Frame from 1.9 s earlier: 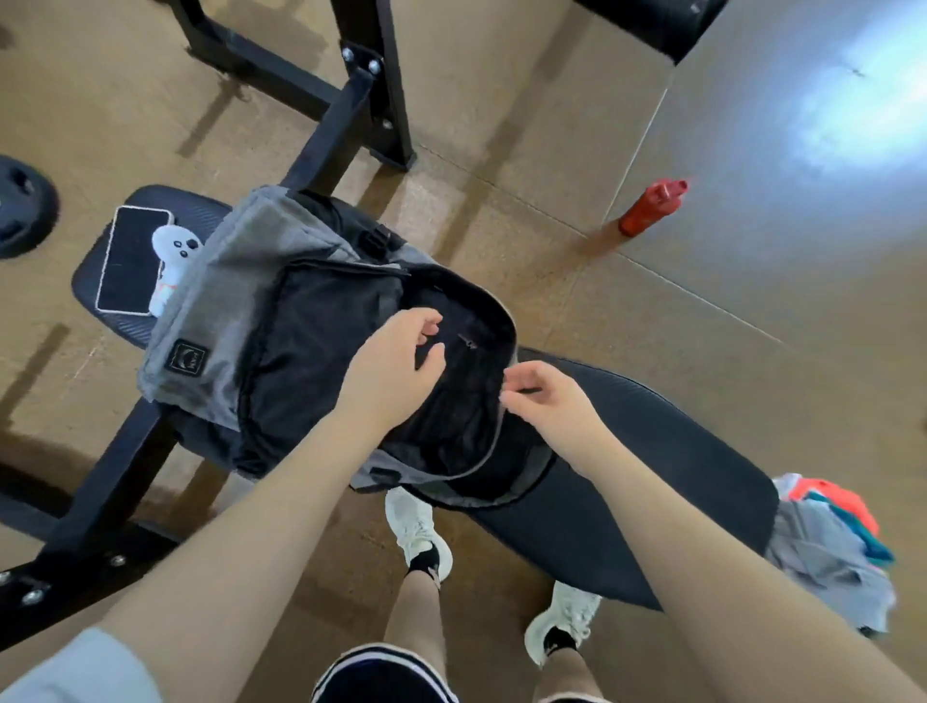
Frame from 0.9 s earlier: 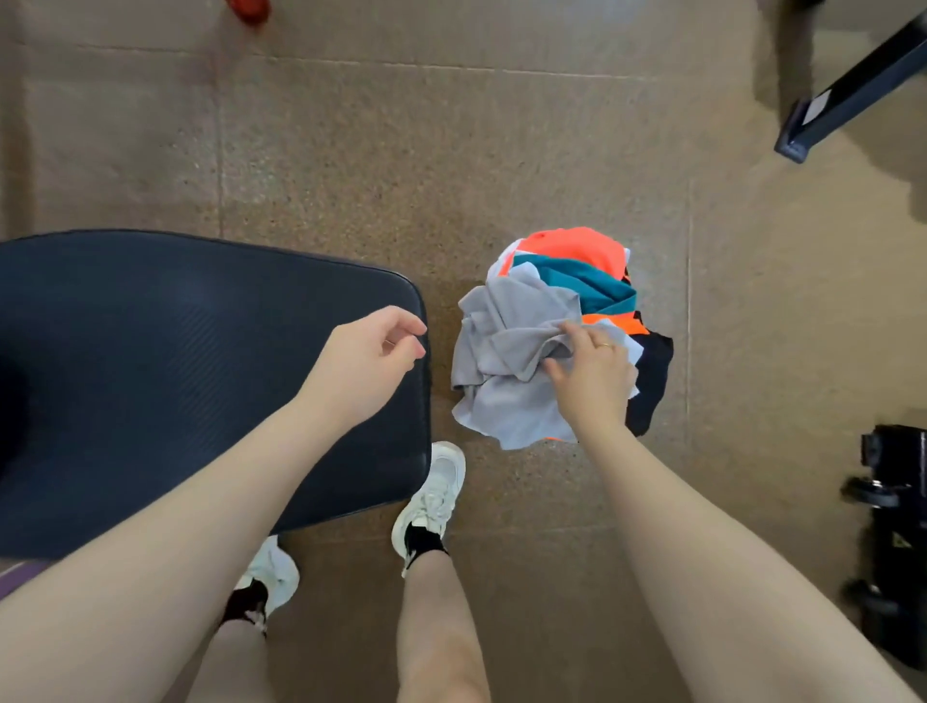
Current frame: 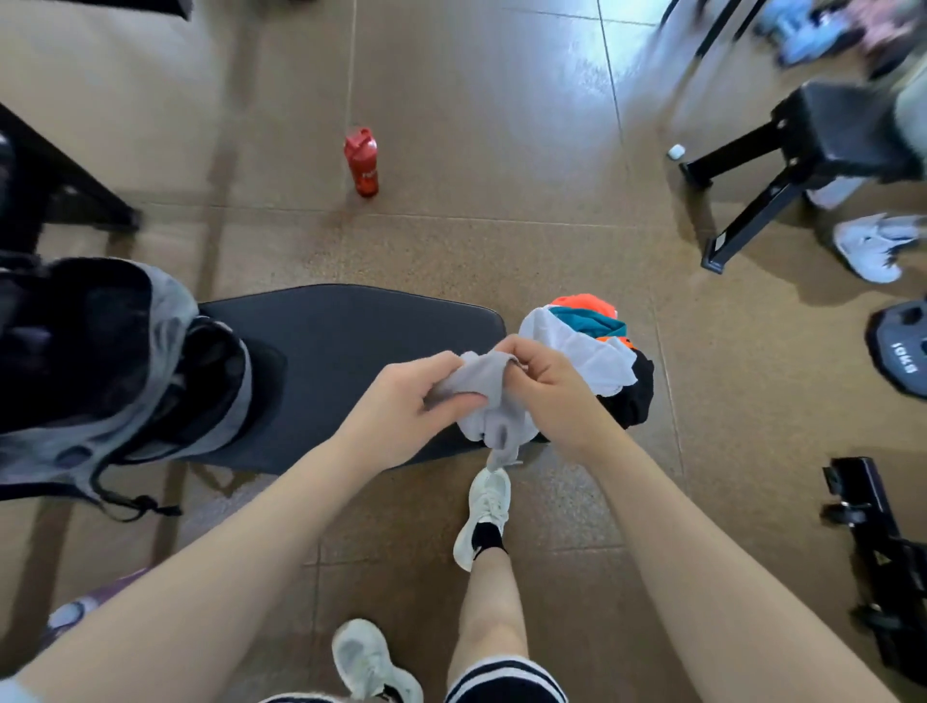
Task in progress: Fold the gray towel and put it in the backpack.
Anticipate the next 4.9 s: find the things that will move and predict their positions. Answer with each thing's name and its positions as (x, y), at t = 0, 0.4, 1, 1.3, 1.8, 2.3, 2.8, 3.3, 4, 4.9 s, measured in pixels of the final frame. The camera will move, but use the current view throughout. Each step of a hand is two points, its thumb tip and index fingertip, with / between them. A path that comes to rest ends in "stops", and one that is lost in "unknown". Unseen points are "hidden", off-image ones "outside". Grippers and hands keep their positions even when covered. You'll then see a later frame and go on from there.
gray towel: (490, 403) (323, 474) (373, 418) (373, 425) (380, 409) (377, 408) (414, 389) (399, 404) (391, 407) (331, 390)
left hand: (489, 394)/(467, 393) (298, 385)/(297, 396) (300, 350)/(281, 336) (405, 403)/(402, 386) (333, 398)/(336, 386) (418, 407)/(410, 377) (389, 395)/(400, 384) (342, 413)/(334, 408) (326, 410)/(328, 407) (360, 424)/(360, 423)
right hand: (490, 363)/(481, 375) (385, 454)/(369, 456) (379, 340)/(382, 318) (421, 382)/(430, 378) (435, 353)/(430, 354) (418, 417)/(436, 398) (505, 327)/(492, 311) (327, 340)/(318, 333) (289, 322)/(287, 328) (377, 349)/(364, 349)

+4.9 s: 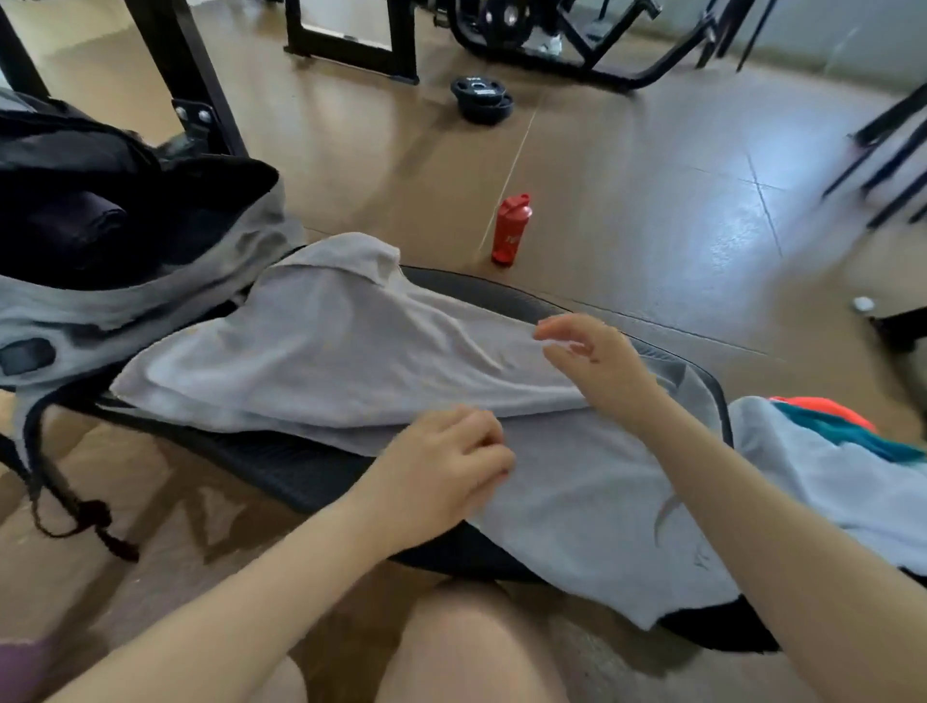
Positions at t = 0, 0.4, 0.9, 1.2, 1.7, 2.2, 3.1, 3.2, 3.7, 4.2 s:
gray towel: (456, 391) (465, 394) (494, 401) (491, 408) (461, 422) (438, 459) (481, 452) (445, 430) (380, 459) (526, 501)
left hand: (501, 455)/(497, 457) (602, 625)/(648, 564) (630, 607)/(678, 547) (688, 597)/(667, 585) (668, 546)/(657, 521) (191, 398)/(185, 384) (213, 316)/(231, 327) (141, 298)/(163, 309) (159, 321)/(169, 330) (532, 490)/(532, 520)
right hand: (543, 352)/(528, 340) (687, 435)/(696, 413) (760, 371)/(753, 389) (735, 389)/(741, 383) (655, 361)/(649, 339) (338, 294)/(352, 264) (471, 222)/(474, 218) (412, 202)/(425, 191) (416, 169)/(410, 169) (650, 335)/(632, 338)

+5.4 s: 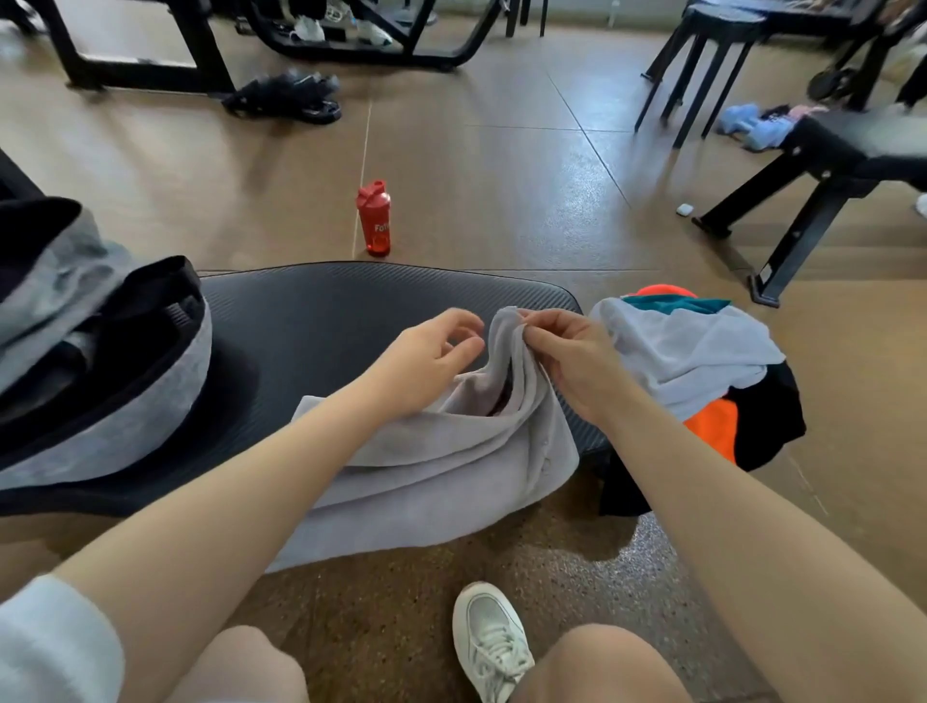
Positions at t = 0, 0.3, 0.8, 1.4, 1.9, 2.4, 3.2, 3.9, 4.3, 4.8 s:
gray towel: (442, 464) (453, 459) (452, 456) (448, 466) (468, 453) (528, 455) (468, 439) (462, 448) (434, 403) (442, 358)
left hand: (482, 336)/(489, 327) (526, 338)/(519, 323) (481, 324)/(487, 334) (476, 357)/(482, 359) (423, 446)/(403, 465) (401, 428)/(413, 423) (401, 363)/(391, 373) (343, 382)/(329, 391) (327, 251)/(327, 255) (373, 379)/(366, 342)
right hand: (517, 331)/(515, 330) (517, 355)/(518, 352) (523, 329)/(524, 324) (522, 317)/(512, 314) (581, 320)/(565, 319) (557, 320)/(546, 317) (582, 283)/(577, 272) (531, 330)/(527, 329) (515, 259)/(508, 263) (517, 359)/(531, 366)

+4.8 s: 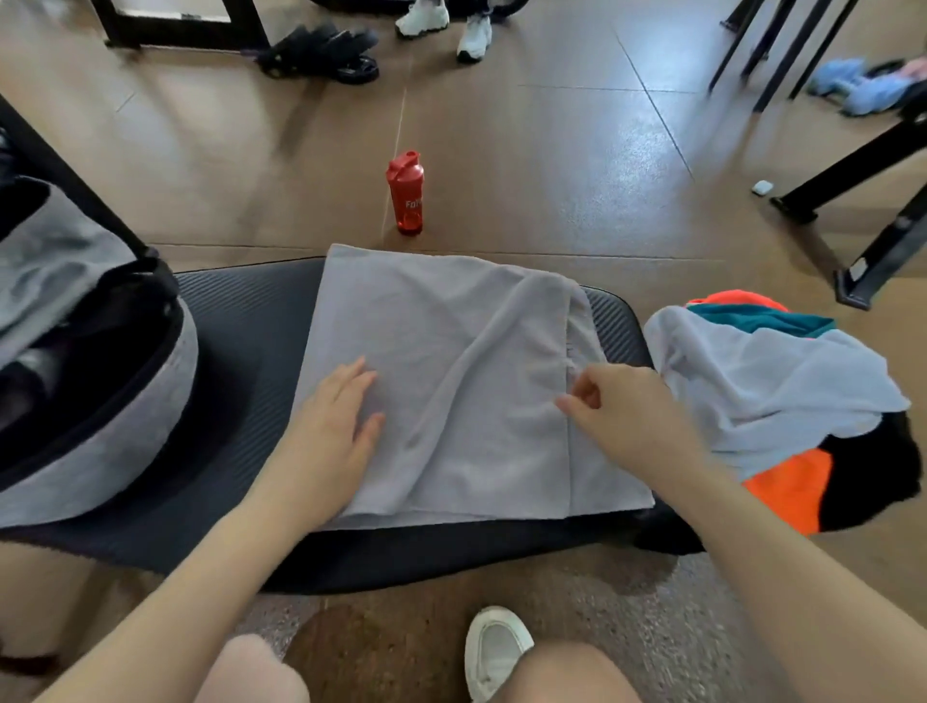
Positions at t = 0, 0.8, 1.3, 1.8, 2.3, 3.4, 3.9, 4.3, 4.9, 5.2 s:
gray towel: (463, 388) (450, 396) (439, 435) (446, 425) (459, 415) (456, 478) (463, 409) (457, 405) (472, 402) (449, 404)
left hand: (379, 411)/(374, 363) (396, 523)/(384, 465) (364, 499)/(347, 480) (401, 353)/(379, 299) (405, 507)/(391, 410) (289, 518)/(284, 534) (326, 311)/(317, 345) (396, 364)/(386, 327) (441, 391)/(374, 328) (556, 413)/(541, 338)
right hand: (557, 395)/(574, 403) (606, 470)/(633, 462) (605, 391)/(603, 400) (569, 309)/(572, 312) (587, 424)/(603, 389) (657, 496)/(659, 510) (586, 329)/(590, 347) (505, 362)/(517, 326) (580, 356)/(608, 326) (575, 365)/(586, 372)

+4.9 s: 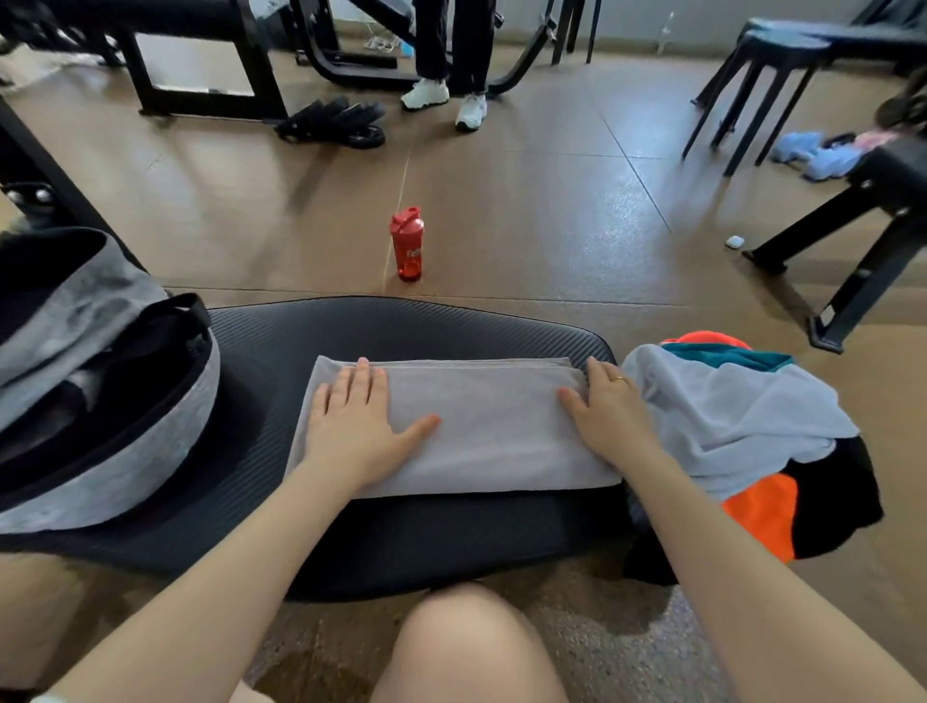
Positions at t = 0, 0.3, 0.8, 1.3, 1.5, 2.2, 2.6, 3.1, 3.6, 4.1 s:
gray towel: (463, 425) (443, 426) (417, 435) (398, 426) (387, 427) (436, 412) (433, 419) (166, 448) (22, 270) outside
gray and black backpack: (94, 377) (94, 377) (94, 377) (94, 377) (94, 377) (94, 377) (94, 377) (94, 377) (94, 377) outside
left hand: (436, 412)/(377, 357) (539, 433)/(526, 367) (423, 358)/(451, 387) (368, 403)/(340, 367) (328, 431)/(279, 439) (462, 499)/(455, 428) (382, 528)/(397, 457) outside outside outside
right hand: (561, 384)/(586, 358) (557, 392)/(568, 399) (432, 370)/(450, 322) (412, 462)/(421, 368) (390, 458)/(416, 367) (475, 460)/(454, 371) (477, 502)/(421, 408) (157, 367)/(182, 348) outside outside

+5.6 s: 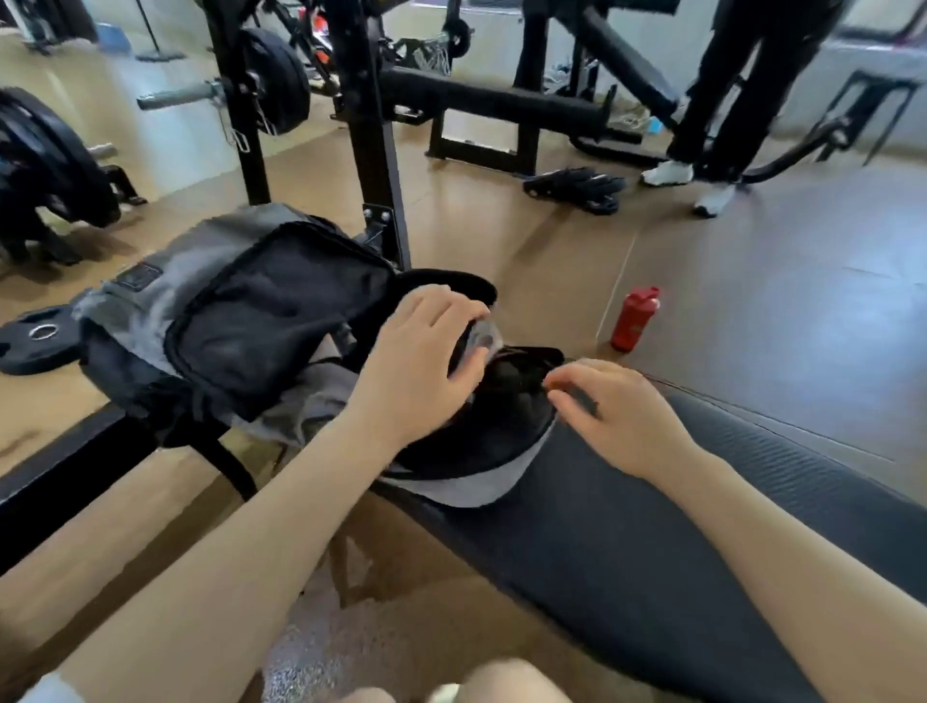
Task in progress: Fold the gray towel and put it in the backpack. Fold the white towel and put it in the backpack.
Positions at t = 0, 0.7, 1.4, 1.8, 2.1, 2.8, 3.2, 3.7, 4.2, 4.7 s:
white towel: outside outside outside hidden hidden (893, 699) (869, 699) (867, 697) (860, 702) outside
left hand: (483, 345)/(478, 317) outside outside outside outside outside/(790, 680) (805, 610)/(784, 638) (792, 614)/(812, 593) outside/(760, 673) (671, 673)/(695, 683)
right hand: (549, 393)/(541, 387) outside outside outside outside outside outside (868, 619)/(862, 613) (851, 652)/(849, 629) outside

